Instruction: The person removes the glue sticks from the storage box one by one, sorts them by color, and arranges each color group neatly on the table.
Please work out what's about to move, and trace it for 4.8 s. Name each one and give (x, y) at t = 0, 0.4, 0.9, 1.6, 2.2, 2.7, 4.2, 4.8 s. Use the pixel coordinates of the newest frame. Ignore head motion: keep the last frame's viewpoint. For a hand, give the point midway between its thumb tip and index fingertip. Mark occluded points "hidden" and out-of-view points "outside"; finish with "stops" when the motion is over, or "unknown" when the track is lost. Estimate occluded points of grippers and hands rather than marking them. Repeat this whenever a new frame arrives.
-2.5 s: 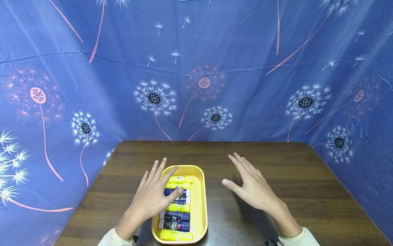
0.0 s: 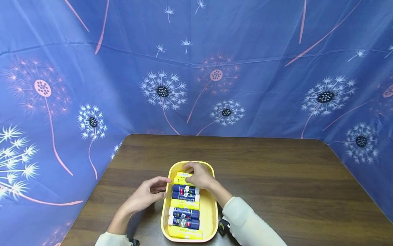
yellow glue stick: (185, 175) (186, 175) (187, 174) (201, 160) (226, 161) (228, 167) (227, 172) (227, 172)
right hand: (186, 176) (186, 179) (187, 175) (202, 161) (229, 160) (231, 168) (211, 153) (189, 170)

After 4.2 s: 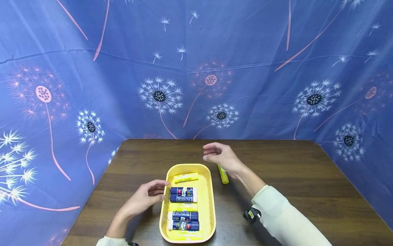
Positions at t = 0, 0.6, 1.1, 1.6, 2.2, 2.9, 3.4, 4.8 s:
yellow glue stick: (186, 177) (186, 177) (183, 179) (182, 181) (188, 164) (235, 157) (237, 168) (234, 170)
right hand: (207, 154) (186, 171) (184, 179) (185, 183) (190, 164) (239, 154) (242, 164) (240, 167)

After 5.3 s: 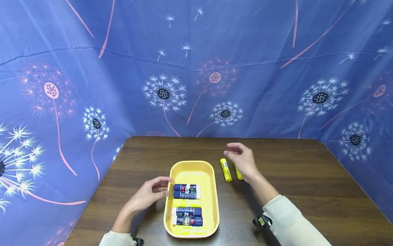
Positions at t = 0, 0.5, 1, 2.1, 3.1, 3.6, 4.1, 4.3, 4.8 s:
navy blue glue stick: (187, 188) (187, 188) (187, 188) (186, 185) (218, 171) (227, 187) (229, 203) (228, 204) (226, 204)
right hand: (229, 151) (195, 169) (187, 184) (185, 187) (220, 166) (230, 183) (232, 198) (231, 199) (229, 200)

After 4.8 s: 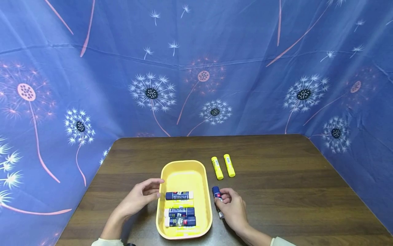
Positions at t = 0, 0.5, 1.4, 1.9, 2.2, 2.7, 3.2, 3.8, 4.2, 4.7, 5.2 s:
navy blue glue stick: (179, 195) (179, 195) (179, 195) (179, 195) (179, 195) (178, 196) (178, 196) (179, 187) (191, 172) (209, 169) (222, 176)
right hand: (221, 198) (224, 188) (189, 178) (181, 187) (179, 192) (178, 199) (178, 199) (177, 187) (191, 170) (210, 164) (225, 171)

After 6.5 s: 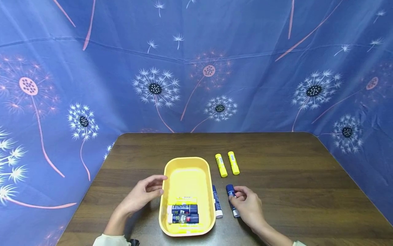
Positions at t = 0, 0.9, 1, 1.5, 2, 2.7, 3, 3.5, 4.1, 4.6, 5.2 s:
yellow glue stick: (182, 201) (182, 201) (182, 201) (182, 201) (182, 201) (182, 201) (181, 201) (181, 202) (185, 188) (199, 167) (226, 154)
right hand: (236, 195) (239, 191) (239, 187) (218, 172) (190, 182) (180, 200) (179, 205) (179, 204) (182, 187) (198, 163) (227, 149)

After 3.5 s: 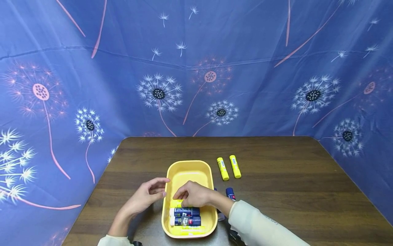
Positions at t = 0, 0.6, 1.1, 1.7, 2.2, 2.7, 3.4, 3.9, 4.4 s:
yellow glue stick: (184, 204) (187, 190) (201, 169) (227, 157) (242, 157) (248, 162) (249, 165) stops
right hand: (181, 206) (184, 189) (200, 166) (229, 152) (244, 152) (252, 157) (253, 161) stops

